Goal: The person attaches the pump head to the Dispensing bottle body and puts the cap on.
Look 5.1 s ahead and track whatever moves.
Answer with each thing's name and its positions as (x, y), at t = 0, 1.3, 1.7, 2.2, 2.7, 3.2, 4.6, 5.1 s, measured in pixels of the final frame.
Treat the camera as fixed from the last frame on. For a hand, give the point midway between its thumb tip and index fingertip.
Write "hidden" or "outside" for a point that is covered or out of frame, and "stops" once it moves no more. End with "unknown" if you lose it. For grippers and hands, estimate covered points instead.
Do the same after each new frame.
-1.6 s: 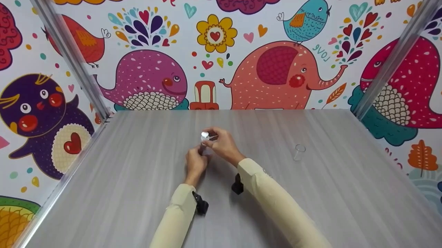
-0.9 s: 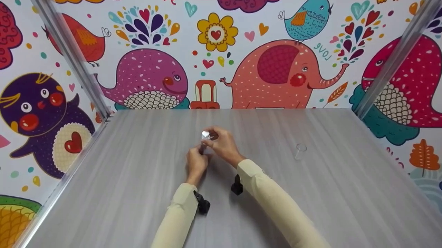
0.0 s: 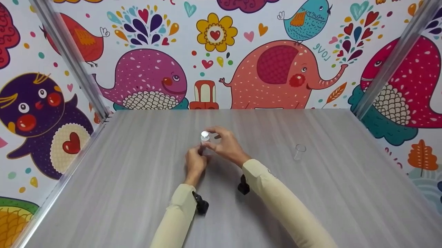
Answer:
right hand: (203, 141) (231, 144) (241, 147) (249, 149) (260, 148) (270, 148) (292, 149) (296, 152)

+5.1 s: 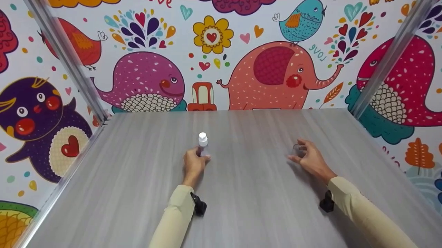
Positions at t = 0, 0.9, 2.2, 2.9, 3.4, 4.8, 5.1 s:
clear plastic cap: (298, 152) (297, 152) (294, 149) (292, 147) (288, 143) (275, 140) (270, 139)
right hand: (293, 152) (294, 155) (295, 153) (292, 152) (288, 149) (275, 144) (272, 143)

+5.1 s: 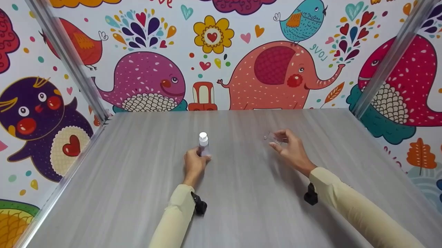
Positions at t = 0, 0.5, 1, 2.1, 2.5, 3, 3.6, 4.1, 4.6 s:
clear plastic cap: (271, 138) (265, 138) (261, 137) (245, 137) (239, 136) (235, 135) (229, 136) (223, 135) (215, 132)
right hand: (272, 143) (264, 142) (257, 141) (243, 140) (237, 141) (233, 139) (227, 139) (222, 137) (216, 134)

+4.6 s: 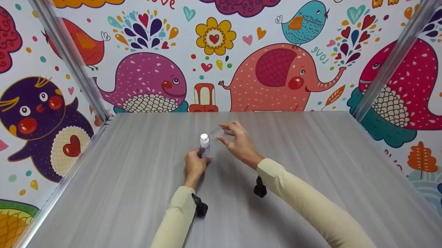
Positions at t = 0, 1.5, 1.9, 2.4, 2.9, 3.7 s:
clear plastic cap: (216, 134) (207, 126) (206, 129) (204, 136) stops
right hand: (217, 135) (205, 128) (203, 133) (202, 139) (201, 142) (202, 143)

